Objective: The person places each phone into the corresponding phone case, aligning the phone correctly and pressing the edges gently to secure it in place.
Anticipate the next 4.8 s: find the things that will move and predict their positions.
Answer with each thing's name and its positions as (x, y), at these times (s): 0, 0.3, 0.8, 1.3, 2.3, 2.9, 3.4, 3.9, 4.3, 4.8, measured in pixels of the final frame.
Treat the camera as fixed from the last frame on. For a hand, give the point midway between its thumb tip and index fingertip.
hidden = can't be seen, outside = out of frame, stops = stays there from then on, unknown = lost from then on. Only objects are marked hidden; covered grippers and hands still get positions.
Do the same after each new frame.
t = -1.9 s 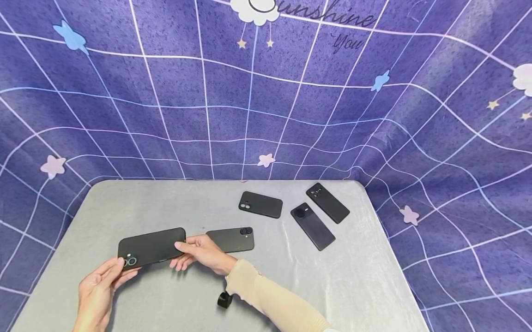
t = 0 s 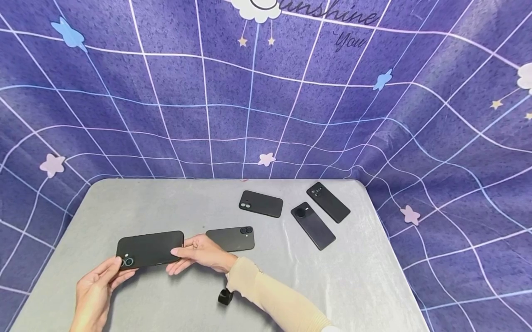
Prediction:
phone with teal lenses in black case: (150, 250) (151, 250) (150, 250) (150, 250) (152, 251) (153, 253) (151, 255) (156, 266) (157, 270) (156, 271)

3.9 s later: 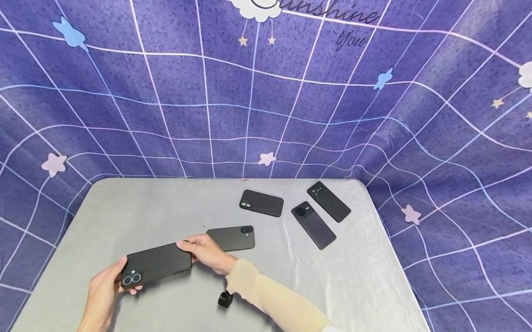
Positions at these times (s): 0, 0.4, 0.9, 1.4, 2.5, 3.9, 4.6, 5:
phone with teal lenses in black case: (157, 265) (157, 269) (157, 270) (156, 270) (155, 267) (148, 259) stops
left hand: (125, 261) (129, 259) (127, 258) (128, 257) (129, 264) (135, 230) (137, 229) (139, 231)
right hand: (169, 249) (170, 253) (170, 252) (170, 252) (166, 258) (155, 270) stops

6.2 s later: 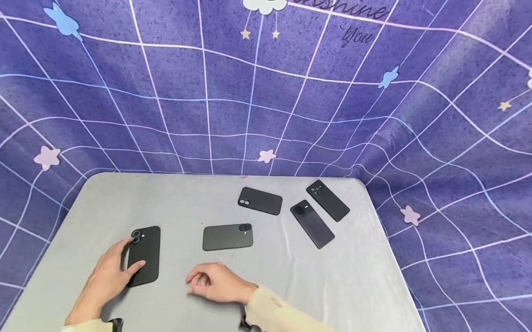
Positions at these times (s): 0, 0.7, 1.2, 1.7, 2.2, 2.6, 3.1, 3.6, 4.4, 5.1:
left hand: (131, 246) (182, 249) (203, 229) (219, 228) (221, 231) (221, 233) (222, 233) (222, 233) (224, 235) (223, 245)
right hand: (183, 285) (237, 266) (255, 212) (256, 196) (257, 203) (257, 203) (257, 203) (258, 204) (258, 198) (259, 204)

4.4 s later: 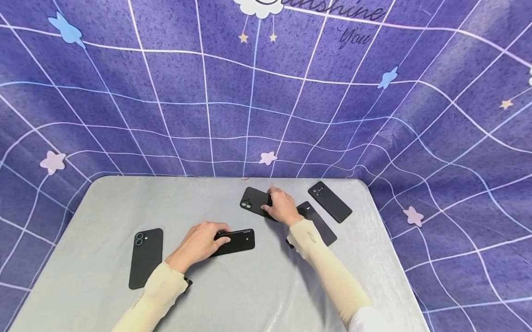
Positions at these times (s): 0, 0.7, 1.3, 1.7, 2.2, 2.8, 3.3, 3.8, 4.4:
dark gray dual-camera phone: (232, 242) (233, 246) (232, 253) (227, 259) (221, 260) stops
translucent black phone case: (259, 204) (261, 210) (262, 215) (259, 221) (261, 231) (263, 240) (258, 242) (250, 244) (237, 249)
left hand: (225, 237) (224, 247) (223, 252) (217, 258) (211, 256) (208, 251) (207, 250) (212, 248) (212, 245)
right hand: (259, 200) (260, 205) (261, 211) (259, 217) (261, 229) (265, 238) (261, 241) (253, 243) (240, 248)

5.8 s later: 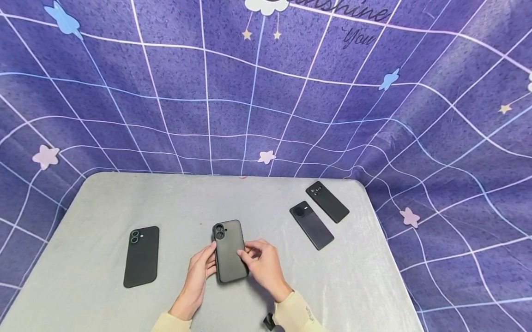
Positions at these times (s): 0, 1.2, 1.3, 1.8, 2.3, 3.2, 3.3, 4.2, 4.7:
dark gray dual-camera phone: (228, 253) (228, 251) (228, 250) (227, 246) (229, 245) (229, 245) (229, 245) (237, 249) (237, 259)
translucent black phone case: (230, 250) (229, 248) (229, 248) (227, 245) (229, 244) (229, 244) (229, 245) (237, 249) (237, 259)
right hand: (234, 249) (234, 255) (234, 255) (233, 262) (239, 254) (243, 247) (243, 248) (252, 246) (252, 250)

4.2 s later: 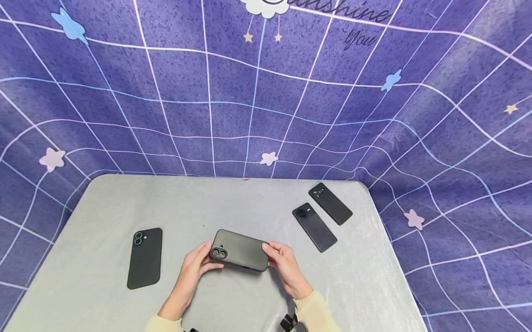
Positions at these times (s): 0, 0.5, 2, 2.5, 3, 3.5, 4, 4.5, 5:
dark gray dual-camera phone: (239, 251) (240, 261) stops
translucent black phone case: (239, 251) (240, 261) stops

